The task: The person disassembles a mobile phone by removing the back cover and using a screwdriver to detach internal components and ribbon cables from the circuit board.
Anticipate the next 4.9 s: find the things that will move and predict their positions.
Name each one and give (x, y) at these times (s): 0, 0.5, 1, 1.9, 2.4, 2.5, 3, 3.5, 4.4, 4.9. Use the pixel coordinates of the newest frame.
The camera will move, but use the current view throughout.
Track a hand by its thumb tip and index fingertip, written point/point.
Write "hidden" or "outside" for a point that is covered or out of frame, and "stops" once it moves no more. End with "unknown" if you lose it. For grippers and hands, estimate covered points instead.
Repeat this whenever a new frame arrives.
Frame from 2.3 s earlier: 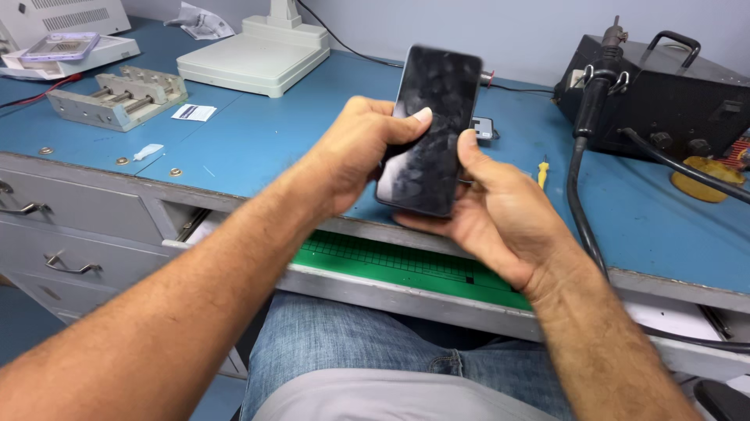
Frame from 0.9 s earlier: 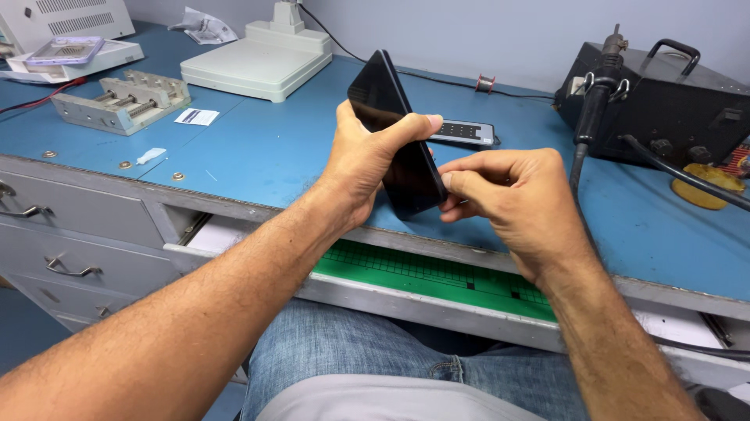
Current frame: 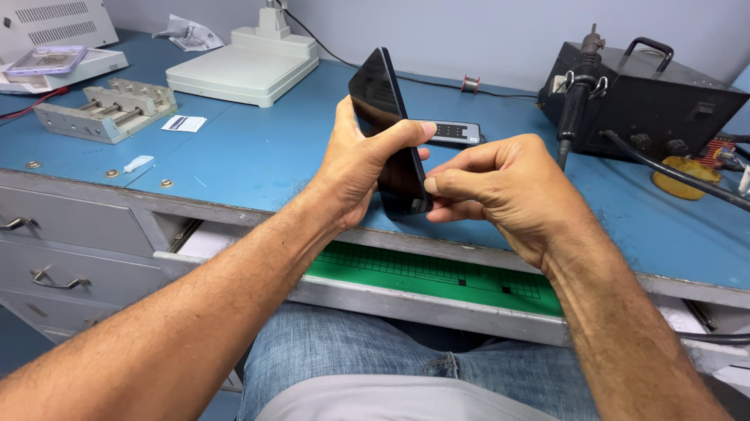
black smartphone with exposed battery: (390, 131) (390, 131) (392, 129) (387, 124) (378, 130) (380, 132) (439, 151) (402, 134) (371, 135) (359, 140)
left hand: (426, 130)/(387, 99) (424, 127)/(385, 101) (426, 127)/(392, 105) (420, 115)/(381, 95) (376, 112)/(410, 87) (381, 111)/(410, 87) (387, 108)/(415, 142) (405, 111)/(419, 128) (395, 111)/(388, 128) (362, 115)/(373, 116)
right hand: (433, 176)/(430, 184) (432, 168)/(429, 178) (433, 175)/(432, 185) (436, 160)/(433, 169) (424, 141)/(398, 155) (408, 155)/(396, 162) (481, 128)/(494, 107) (428, 164)/(418, 152) (426, 166)/(404, 160) (411, 171)/(400, 172)

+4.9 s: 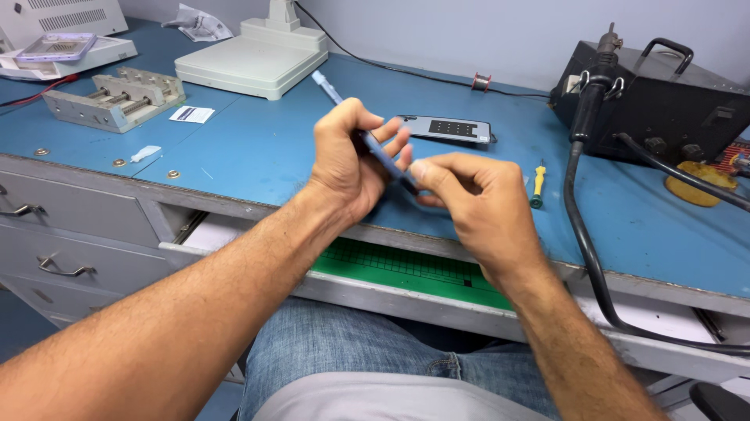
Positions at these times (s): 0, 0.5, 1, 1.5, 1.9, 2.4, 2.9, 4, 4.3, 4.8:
black smartphone with exposed battery: (369, 137) (394, 145) (405, 146) (399, 139) (398, 136) (401, 135) (387, 133) (381, 131) (402, 126) (412, 171)
left hand: (372, 111)/(383, 113) (424, 157)/(428, 129) (433, 167)/(446, 136) (426, 164)/(438, 127) (427, 169)/(440, 132) (432, 169)/(442, 130) (415, 144)/(425, 105) (412, 136)/(412, 99) (373, 80)/(405, 89) (397, 148)/(407, 138)
right hand: (421, 169)/(410, 170) (426, 184)/(424, 175) (431, 191)/(428, 174) (424, 188)/(435, 172) (424, 185)/(446, 170) (424, 179)/(445, 169) (421, 180)/(428, 188) (424, 167)/(434, 188) (467, 138)/(462, 141) (462, 128)/(461, 134)

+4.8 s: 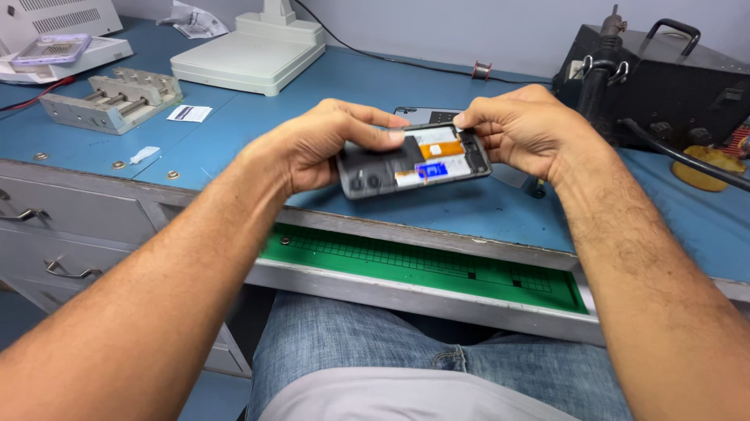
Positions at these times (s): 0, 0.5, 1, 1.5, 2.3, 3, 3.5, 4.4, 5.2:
black smartphone with exposed battery: (412, 161) (406, 154) (415, 155) (420, 150) (423, 152) (424, 141) (423, 145) (424, 112) (425, 113)
left hand: (396, 138)/(407, 128) (412, 128)/(410, 109) (417, 129)/(408, 112) (418, 124)/(407, 109) (415, 125)/(403, 116) (421, 122)/(399, 112) (425, 120)/(405, 113) (423, 116)/(401, 72) (435, 120)/(418, 70)
right hand: (462, 117)/(462, 123) (457, 144)/(460, 141) (470, 141)/(475, 145) (472, 128)/(477, 130) (469, 120)/(476, 121) (458, 124)/(453, 132) (455, 132)/(464, 131) (455, 117)/(474, 97) (441, 100)/(469, 85)

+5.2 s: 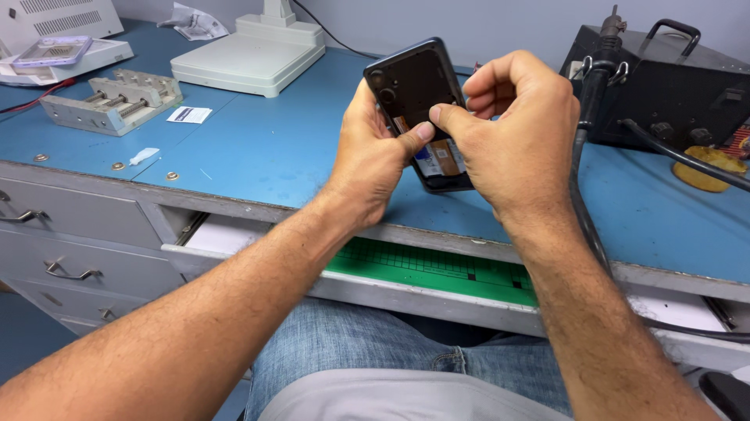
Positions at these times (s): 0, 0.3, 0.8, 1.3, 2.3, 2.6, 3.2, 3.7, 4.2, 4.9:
black smartphone with exposed battery: (423, 117) (423, 118) (409, 103) (413, 125) (418, 123) (418, 124) (415, 122) (398, 121) (363, 145) (358, 144)
left hand: (434, 124)/(416, 74) (415, 130)/(420, 68) (393, 86)/(377, 47) (425, 89)/(446, 21) (432, 69)/(448, 29) (429, 70)/(448, 28) (424, 65)/(442, 26) (397, 58)/(405, 18) (324, 104)/(308, 75) (313, 108)/(297, 83)
right hand: (439, 104)/(467, 89) (457, 112)/(473, 60) (438, 161)/(438, 139) (433, 119)/(450, 114) (435, 170)/(460, 163) (435, 172)/(458, 171) (432, 170)/(458, 179) (429, 158)/(455, 181) (404, 151)/(429, 159) (408, 155)/(417, 165)

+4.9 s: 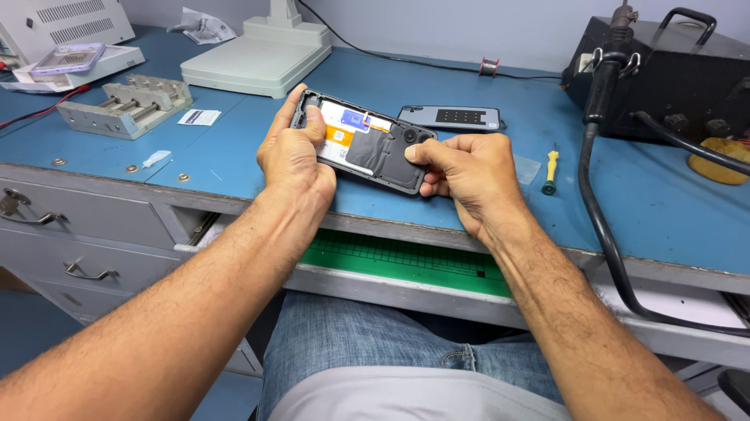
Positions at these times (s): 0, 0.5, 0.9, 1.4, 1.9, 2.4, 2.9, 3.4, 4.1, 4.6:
black smartphone with exposed battery: (363, 143) (364, 140) (384, 135) (406, 130) (416, 131) (416, 136) (422, 132) (426, 135) (425, 136) (432, 138)
left hand: (318, 108)/(301, 84) (320, 109)/(300, 86) (347, 123)/(319, 95) (380, 109)/(365, 73) (396, 109)/(383, 74) (386, 103)/(369, 86) (394, 101)/(388, 90) (394, 100)/(401, 96) (386, 108)/(406, 95) (389, 111)/(417, 113)
right hand: (413, 152)/(423, 162) (412, 144)/(422, 163) (417, 152)/(433, 134) (408, 169)/(414, 117) (453, 144)/(481, 107) (466, 152)/(474, 128) (465, 161)/(479, 124) (465, 156)/(482, 131) (463, 162)/(484, 139) (553, 150)/(522, 122)

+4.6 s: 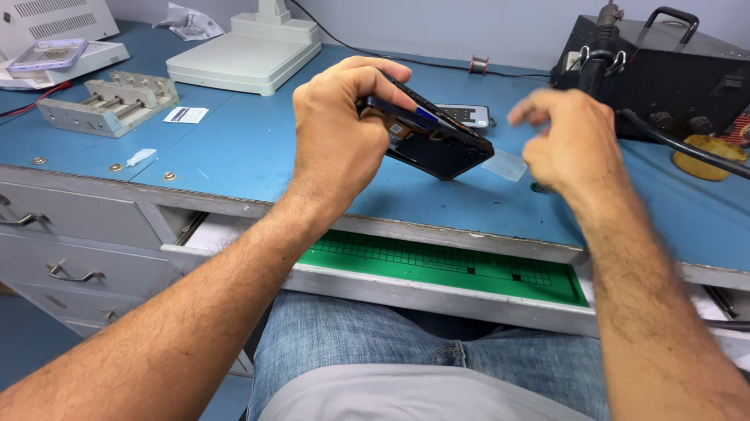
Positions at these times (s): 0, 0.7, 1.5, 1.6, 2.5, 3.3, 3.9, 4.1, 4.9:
black smartphone with exposed battery: (423, 133) (424, 136) (420, 137) (419, 137) (418, 138) (394, 139) (396, 149) stops
yellow screwdriver with green cap: (538, 186) (531, 181) (560, 95) (549, 96) (529, 108) (524, 147) hidden hidden hidden
left hand: (379, 106)/(408, 108) (377, 112)/(403, 111) (367, 116)/(399, 111) (374, 112)/(399, 111) (373, 112)/(398, 111) (361, 113)/(368, 106) (364, 128)/(365, 119) (363, 129)/(364, 121) (365, 124)/(369, 111)
right hand: (544, 146)/(514, 118) (532, 170)/(522, 170) (574, 78)/(577, 77) (544, 80)/(566, 67) (521, 100)/(540, 91) (513, 136)/(524, 143) (450, 158)/(468, 131) (446, 166)/(465, 139) (451, 156)/(458, 143)

